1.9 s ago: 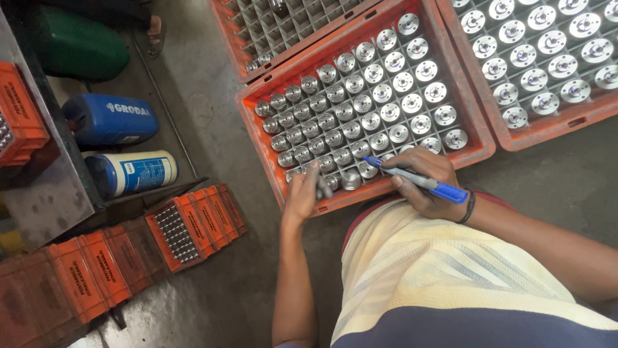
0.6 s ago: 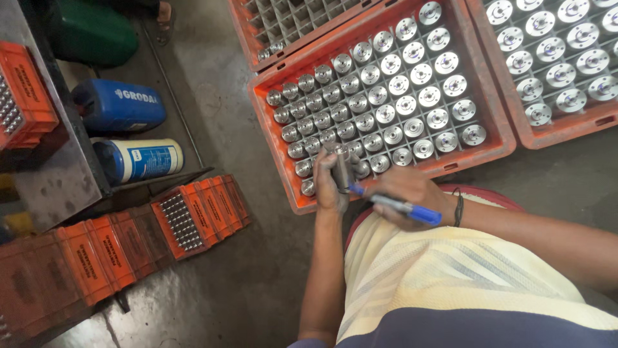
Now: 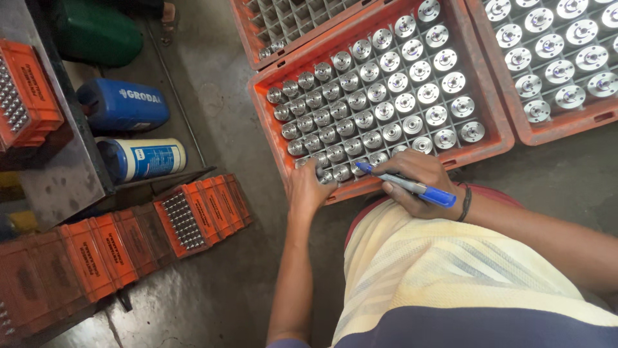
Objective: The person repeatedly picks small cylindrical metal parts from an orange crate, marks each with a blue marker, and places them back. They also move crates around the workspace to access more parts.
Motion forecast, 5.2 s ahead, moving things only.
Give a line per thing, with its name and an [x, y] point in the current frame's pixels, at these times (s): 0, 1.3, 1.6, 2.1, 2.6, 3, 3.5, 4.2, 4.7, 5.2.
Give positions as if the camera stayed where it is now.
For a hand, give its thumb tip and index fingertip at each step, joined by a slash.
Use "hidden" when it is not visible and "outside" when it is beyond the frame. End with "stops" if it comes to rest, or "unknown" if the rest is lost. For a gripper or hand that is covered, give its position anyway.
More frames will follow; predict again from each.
blue marker: [407, 184] [399, 192] [403, 185] [407, 180] [388, 200] [391, 191] [394, 187] [382, 189] [387, 195] [397, 177]
cylindrical metal part: [295, 147] [295, 147] [295, 147] [295, 147] [295, 160] [335, 160] [295, 152] stops
cylindrical metal part: [312, 142] [312, 142] [312, 142] [312, 142] [312, 142] [312, 142] [312, 142] [333, 156] [337, 159] [327, 153]
left hand: [332, 182]/[317, 166] [326, 184]/[316, 172] [309, 172]/[300, 165] [311, 165]/[297, 157] [281, 150]/[298, 139] [320, 146]/[329, 133] [304, 154]/[290, 145] [314, 142]/[330, 135] [324, 146]/[332, 138] [332, 145]/[315, 137]
right hand: [386, 183]/[379, 172] [378, 192]/[371, 179] [382, 186]/[375, 173] [385, 179]/[378, 168] [372, 196]/[365, 184] [369, 196]/[364, 185] [374, 187]/[367, 175] [364, 192]/[358, 178] [371, 197]/[363, 183] [379, 176]/[372, 164]

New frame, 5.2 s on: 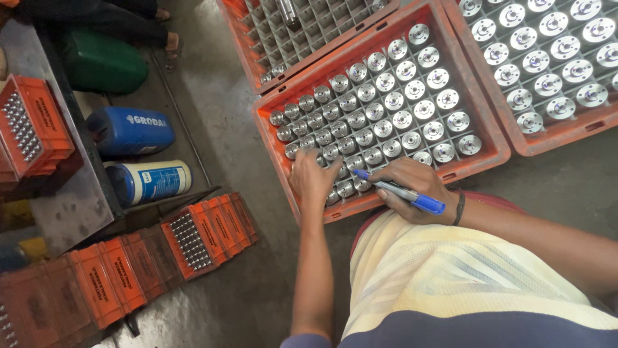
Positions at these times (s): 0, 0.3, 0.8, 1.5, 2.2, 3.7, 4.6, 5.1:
blue marker: [400, 190] [396, 200] [394, 207] [409, 184] [406, 194] [415, 200] [440, 179] [434, 187]
cylindrical metal part: [331, 170] [326, 167] [315, 160] stops
cylindrical metal part: [330, 153] [315, 155] [346, 164] hidden hidden [327, 154] stops
cylindrical metal part: [347, 145] [347, 145] [344, 146] [341, 147] [355, 161] hidden hidden [336, 148]
cylindrical metal part: [364, 137] [364, 137] [364, 137] [364, 137] hidden [367, 153] hidden hidden
cylindrical metal part: [383, 129] [383, 129] [383, 129] [383, 129] [383, 129] hidden [362, 133] [381, 148]
left hand: [335, 161]/[317, 154] [306, 154]/[314, 141] [340, 152]/[343, 145] [348, 148]/[332, 140] [342, 145]/[351, 140] [362, 139]/[366, 133] [365, 134]/[352, 121] [360, 132]/[375, 131]
right hand: [382, 190]/[375, 179] [379, 199]/[372, 186] [379, 203]/[373, 192] [392, 183]/[385, 171] [386, 199]/[381, 187] [400, 194]/[396, 181] [416, 175]/[414, 163] [410, 187]/[406, 174]

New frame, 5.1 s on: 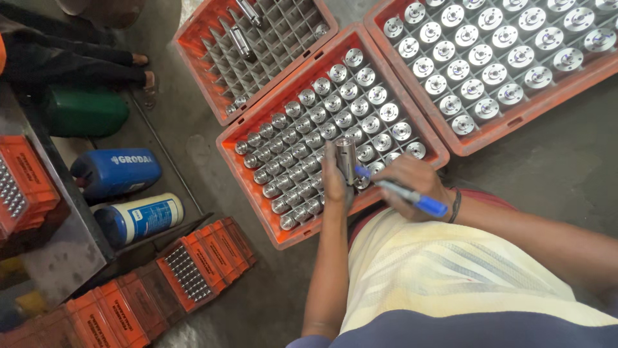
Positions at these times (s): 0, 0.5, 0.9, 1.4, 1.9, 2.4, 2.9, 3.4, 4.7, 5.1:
blue marker: [402, 190] [409, 183] [414, 180] [400, 201] [407, 188] [411, 181] [395, 199] [404, 188] [398, 184] [405, 165]
cylindrical metal part: [346, 160] [334, 154] hidden hidden hidden hidden hidden hidden hidden hidden
cylindrical metal part: [354, 135] [354, 135] [344, 139] [356, 154] [347, 149] hidden hidden hidden hidden hidden
cylindrical metal part: [344, 119] [344, 119] [344, 119] [344, 119] [344, 119] [337, 122] [354, 152] [346, 143] hidden hidden
cylindrical metal part: [332, 102] [332, 102] [332, 102] [332, 102] [332, 102] [332, 102] [332, 102] [332, 102] [348, 140] [333, 115]
left hand: [331, 145]/[345, 142] [342, 152]/[331, 144] [352, 143]/[335, 134] [333, 134]/[355, 131] [348, 139]/[343, 128] [342, 127]/[322, 119] [332, 135]/[348, 122] [344, 130]/[342, 123] [344, 130]/[347, 122] [345, 121]/[331, 113]
right hand: [380, 193]/[374, 182] [389, 181]/[386, 171] [394, 177]/[390, 166] [386, 192]/[380, 182] [388, 187]/[383, 174] [391, 177]/[387, 165] [382, 194]/[376, 182] [387, 185]/[382, 174] [385, 179]/[378, 169] [385, 165]/[380, 153]

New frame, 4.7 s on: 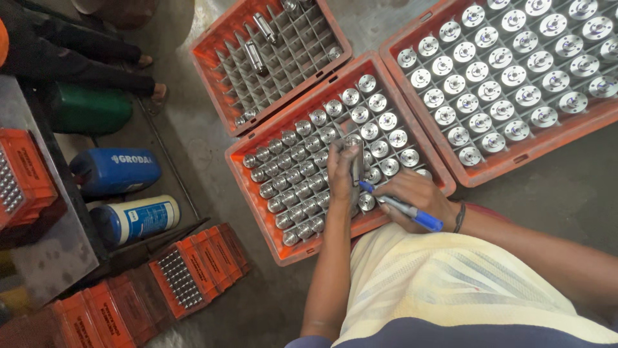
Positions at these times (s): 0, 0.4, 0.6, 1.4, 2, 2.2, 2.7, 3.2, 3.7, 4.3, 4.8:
blue marker: [401, 206] [409, 187] [407, 181] [394, 192] [401, 177] [400, 176] [382, 185] [390, 180] [393, 176] [395, 171] [379, 182]
cylindrical metal part: [354, 159] [341, 137] [342, 127] hidden hidden hidden hidden hidden hidden hidden hidden
cylindrical metal part: [333, 107] [333, 107] [333, 107] [346, 151] [333, 121] [337, 111] stops
cylindrical metal part: [318, 117] [318, 117] [318, 117] [318, 117] [318, 121] [318, 122] [333, 145] [341, 155] [318, 128] [322, 119] [322, 119]
cylindrical metal part: [303, 128] [303, 128] [303, 128] [303, 128] [303, 128] [303, 128] [303, 128] [303, 128] [303, 128] [303, 129] [329, 150]
left hand: [349, 148]/[352, 139] [351, 139]/[337, 129] [345, 129]/[329, 119] [332, 136]/[346, 131] [343, 129]/[321, 116] [335, 132]/[310, 123] [320, 137]/[331, 124] [336, 144]/[338, 134] [326, 135]/[298, 130] [316, 137]/[298, 133] [316, 140]/[329, 132]
right hand: [388, 200]/[381, 189] [389, 186]/[384, 174] [386, 181]/[383, 169] [377, 187]/[373, 176] [382, 177]/[377, 165] [380, 176]/[376, 164] [368, 184]/[362, 172] [371, 187]/[366, 175] [373, 176]/[369, 166] [377, 173]/[371, 161] [362, 185]/[355, 173]

